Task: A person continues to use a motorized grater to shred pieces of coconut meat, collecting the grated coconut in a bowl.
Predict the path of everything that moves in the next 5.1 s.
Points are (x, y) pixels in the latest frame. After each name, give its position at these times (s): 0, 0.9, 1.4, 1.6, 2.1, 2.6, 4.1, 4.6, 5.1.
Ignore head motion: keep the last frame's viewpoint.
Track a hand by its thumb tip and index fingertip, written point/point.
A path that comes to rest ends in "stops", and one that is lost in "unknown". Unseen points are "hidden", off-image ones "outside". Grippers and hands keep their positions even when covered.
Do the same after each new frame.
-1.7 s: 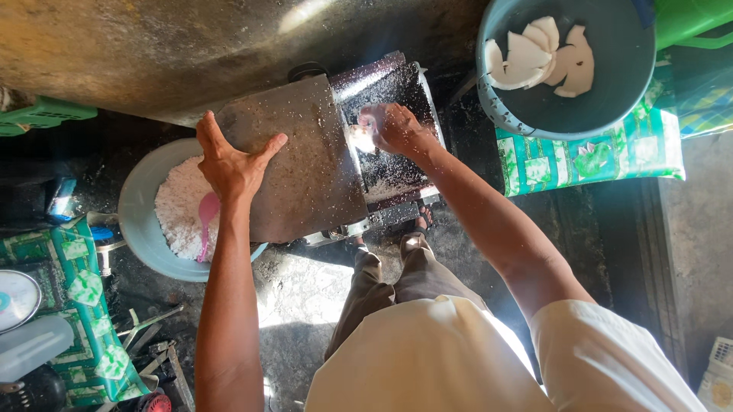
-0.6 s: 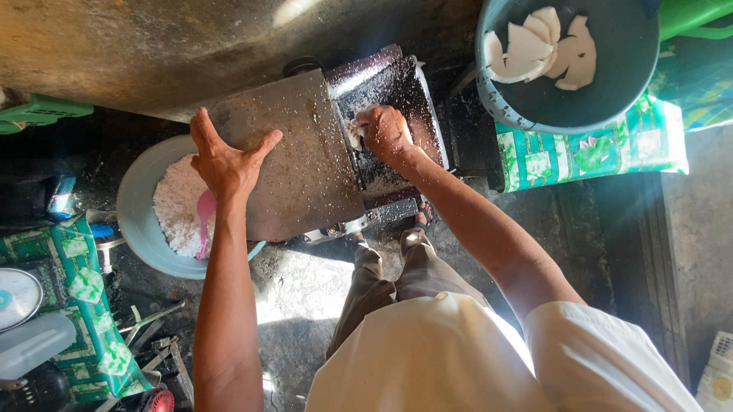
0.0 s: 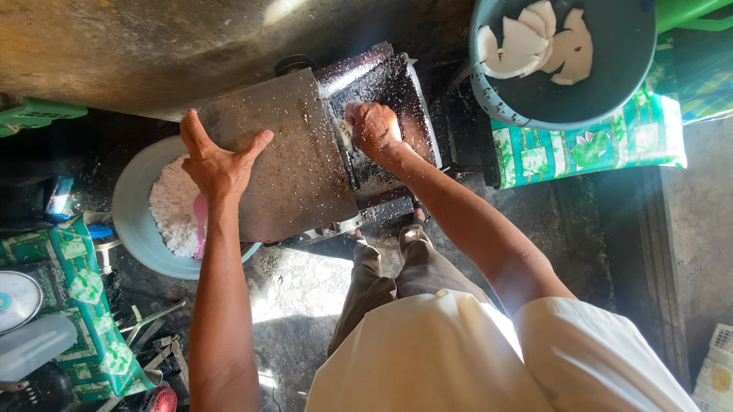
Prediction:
large notched coconut piece with brown speckles: (502, 59) (502, 59) (502, 59) (501, 51) (429, 29) (151, 242) (243, 159) stops
curved coconut meat piece: hidden hidden hidden hidden hidden (163, 199) (353, 117) (353, 118) (362, 113)
right hand: (355, 120)/(351, 126) (569, 70)/(557, 63) (532, 65)/(519, 40) (518, 67)/(506, 67) (451, 70)/(447, 38) (183, 239)/(160, 178) (367, 99)/(373, 92) (368, 114)/(372, 108) (368, 103)/(354, 86)

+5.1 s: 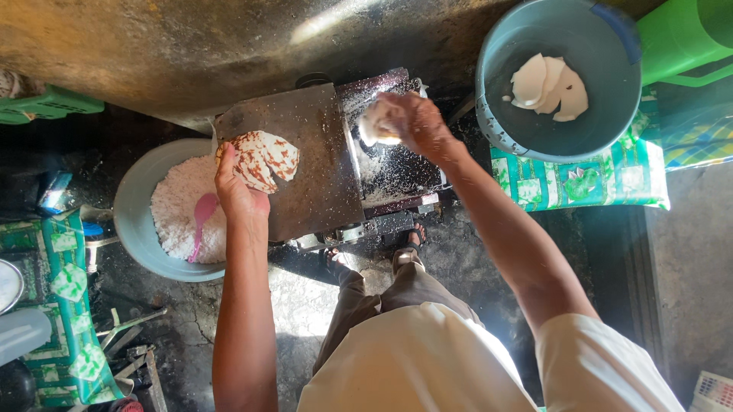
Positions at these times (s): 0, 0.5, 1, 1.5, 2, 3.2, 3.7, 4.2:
curved coconut meat piece: (379, 125) (370, 144) (375, 149) (372, 157) (366, 153) (365, 154) (362, 155) (359, 157)
right hand: (385, 116)/(374, 100) (376, 146)/(382, 144) (383, 144)/(372, 124) (379, 153)/(371, 142) (362, 146)/(362, 132) (379, 149)/(381, 154) (378, 146)/(380, 152) (369, 147)/(376, 152)

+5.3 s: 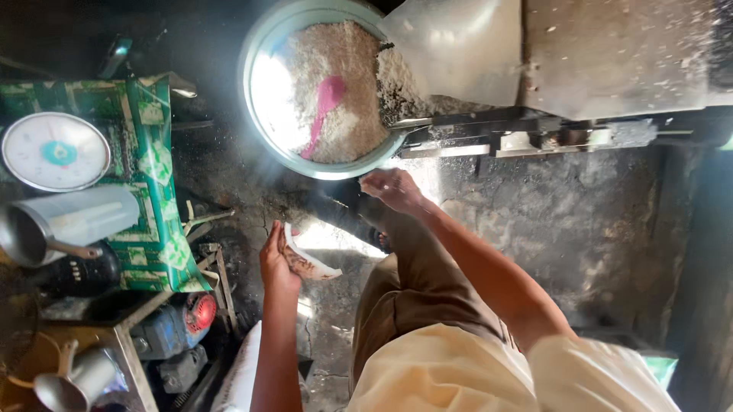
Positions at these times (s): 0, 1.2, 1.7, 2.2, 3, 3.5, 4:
large notched coconut piece with brown speckles: (305, 259) hidden (360, 33) outside (332, 17) (330, 20) (321, 17)
pink plastic spoon: (325, 105) (328, 100) (340, 105) (435, 99) (476, 86) (359, 67) (441, 67)
translucent plastic sheet flap: (456, 51) (456, 51) (432, 43) (411, 34) (425, 40) (436, 49) (409, 55)
left hand: (278, 224)/(286, 224) (345, 39)/(346, 23) (393, 16)/(385, 23) outside outside outside/(361, 2) (356, 1)/(353, 3)
right hand: (363, 184)/(364, 181) (320, 130)/(324, 128) (325, 140)/(316, 146) (396, 142)/(412, 128) (423, 111)/(445, 99) (373, 100)/(383, 97) (400, 122)/(402, 113)

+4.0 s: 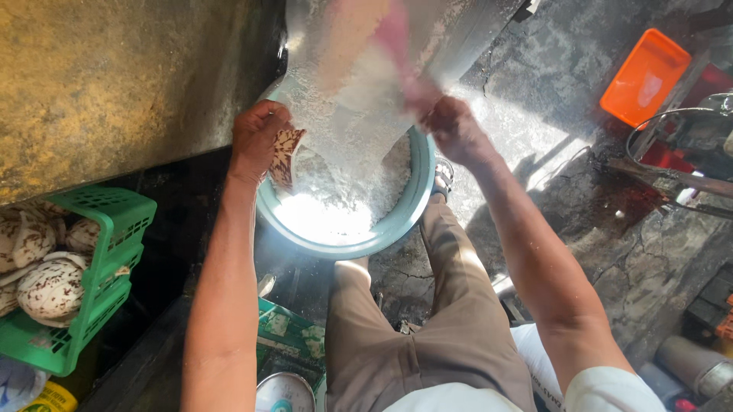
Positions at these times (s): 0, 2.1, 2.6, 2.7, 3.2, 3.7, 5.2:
large notched coconut piece with brown speckles: (284, 154) (174, 159) (179, 163) (188, 162) (215, 176) (231, 176) (265, 172)
pink plastic spoon: (397, 48) hidden (371, 140) (384, 116) (365, 147) (400, 116) (343, 168)
translucent plastic sheet flap: (366, 80) (318, 98) (329, 87) (334, 86) (332, 98) (326, 103) outside
left hand: (284, 111)/(285, 115) (126, 103)/(182, 65) (136, 97)/(184, 65) (144, 98)/(188, 67) (204, 114)/(217, 93) (217, 115)/(225, 108) (244, 117)/(236, 116)
right hand: (423, 121)/(416, 115) (388, 116)/(395, 97) (369, 179)/(371, 163) (376, 149)/(386, 129) (364, 167)/(362, 149) (384, 125)/(380, 111) (363, 196)/(355, 179)

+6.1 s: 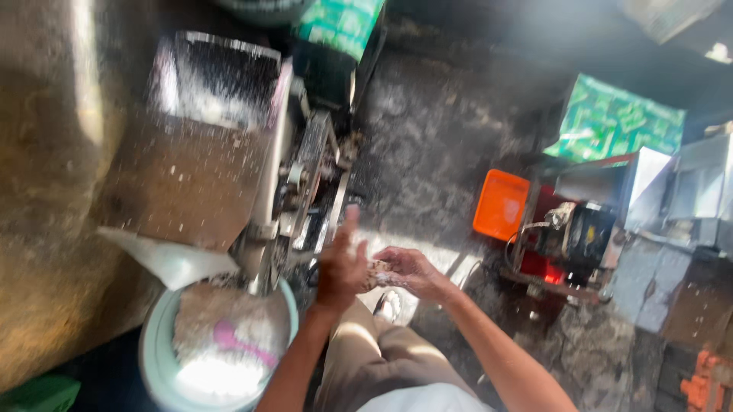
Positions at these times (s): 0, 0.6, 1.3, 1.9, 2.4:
large notched coconut piece with brown speckles: (381, 275) (332, 69) (199, 77) (180, 73) (191, 108)
left hand: (358, 241)/(349, 206) (183, 193)/(107, 218) (180, 169)/(109, 210) stops
right hand: (377, 276)/(371, 257) (361, 67)/(348, 35) (202, 59)/(191, 59) (192, 59)/(169, 51) (200, 94)/(187, 97)

